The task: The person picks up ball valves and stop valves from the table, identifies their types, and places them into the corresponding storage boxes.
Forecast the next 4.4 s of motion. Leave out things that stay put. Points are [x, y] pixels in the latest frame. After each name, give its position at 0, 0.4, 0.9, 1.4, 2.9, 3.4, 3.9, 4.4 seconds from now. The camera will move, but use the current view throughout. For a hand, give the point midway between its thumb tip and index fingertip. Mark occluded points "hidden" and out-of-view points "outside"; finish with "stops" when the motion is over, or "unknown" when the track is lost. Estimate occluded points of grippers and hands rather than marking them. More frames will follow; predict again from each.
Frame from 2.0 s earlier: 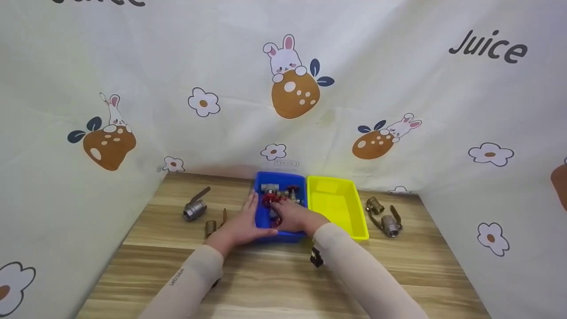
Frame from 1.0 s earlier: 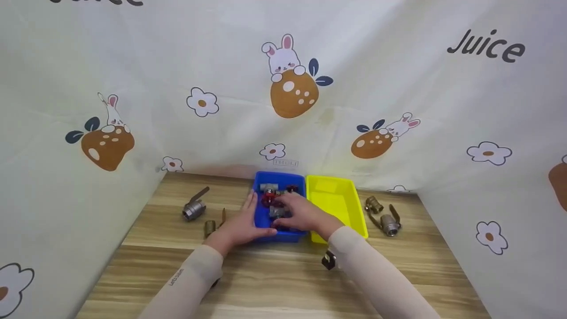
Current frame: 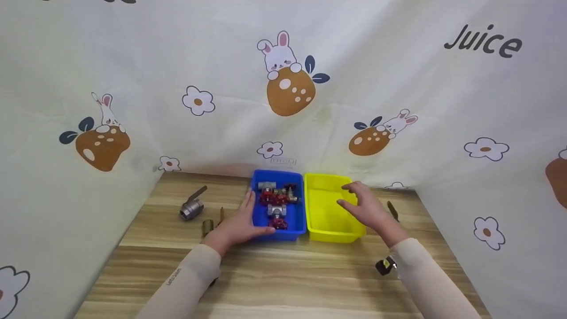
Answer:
right hand: [336, 197] [373, 196] [389, 202] [392, 209] [383, 221] stops

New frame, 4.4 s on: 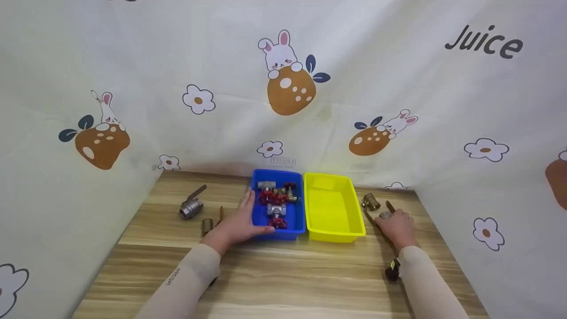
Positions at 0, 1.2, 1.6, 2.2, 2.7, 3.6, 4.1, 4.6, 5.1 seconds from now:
silver ball valve with brown lever: [386, 219] [388, 218] [389, 215] [389, 210] [381, 203] [371, 199] [368, 199] [362, 197] [356, 192]
right hand: [384, 221] [385, 220] [386, 216] [381, 209] [373, 202] [363, 198] [358, 198] [352, 196] [346, 192]

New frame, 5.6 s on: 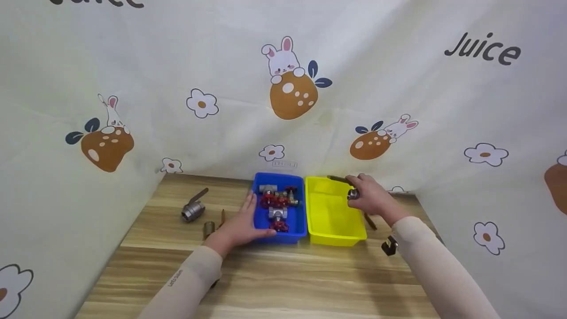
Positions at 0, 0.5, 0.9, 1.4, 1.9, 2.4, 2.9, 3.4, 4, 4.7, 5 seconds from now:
silver ball valve with brown lever: [353, 193] [351, 191] [348, 190] [346, 189] [342, 191] [340, 193] [339, 195] [337, 197] [335, 201] stops
right hand: [343, 193] [340, 191] [337, 191] [334, 190] [330, 192] [329, 194] [329, 196] [327, 198] [325, 202] [325, 208] [324, 209]

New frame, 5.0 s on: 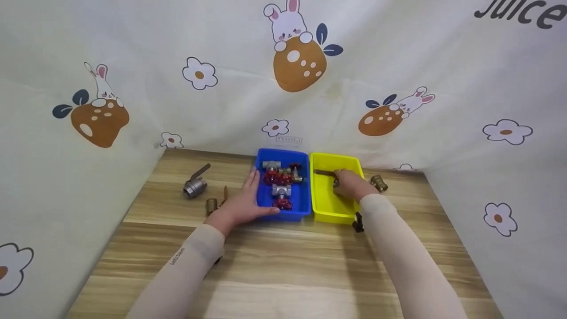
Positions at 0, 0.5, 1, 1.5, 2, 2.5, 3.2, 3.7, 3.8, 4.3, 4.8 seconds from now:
right hand: [329, 186] [328, 177] [352, 166] [374, 177] [374, 185] [374, 185] [372, 188] [373, 189] stops

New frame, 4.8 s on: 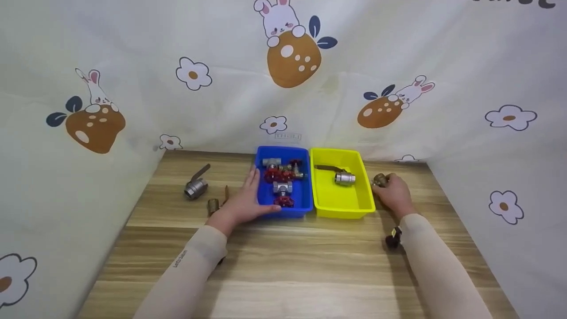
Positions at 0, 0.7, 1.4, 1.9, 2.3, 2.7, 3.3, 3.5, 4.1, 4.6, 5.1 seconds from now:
brass ball valve with brown lever: [381, 181] [382, 177] [381, 170] [380, 168] [374, 165] [366, 164] [353, 165] [348, 165] [340, 166] [333, 168] [329, 168]
right hand: [375, 186] [378, 181] [376, 174] [375, 170] [369, 169] [360, 168] [348, 170] [344, 171] [335, 174] [328, 176] [324, 178]

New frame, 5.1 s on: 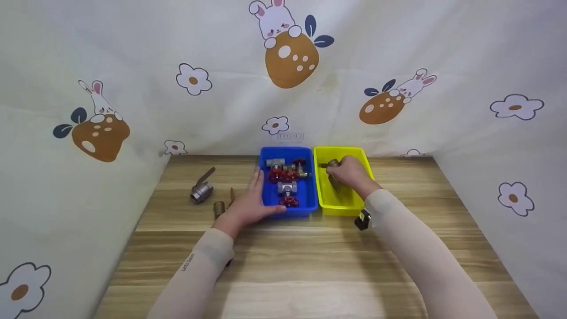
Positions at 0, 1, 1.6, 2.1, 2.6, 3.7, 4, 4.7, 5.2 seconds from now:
brass ball valve with brown lever: [333, 166] [326, 169] [326, 171] [327, 174] stops
left hand: [270, 190] [269, 190] [270, 190] [270, 190] [270, 191] [270, 190] [270, 190] [255, 179] [221, 201]
right hand: [328, 176] [320, 177] [320, 181] [322, 182] [328, 178] [357, 191] stops

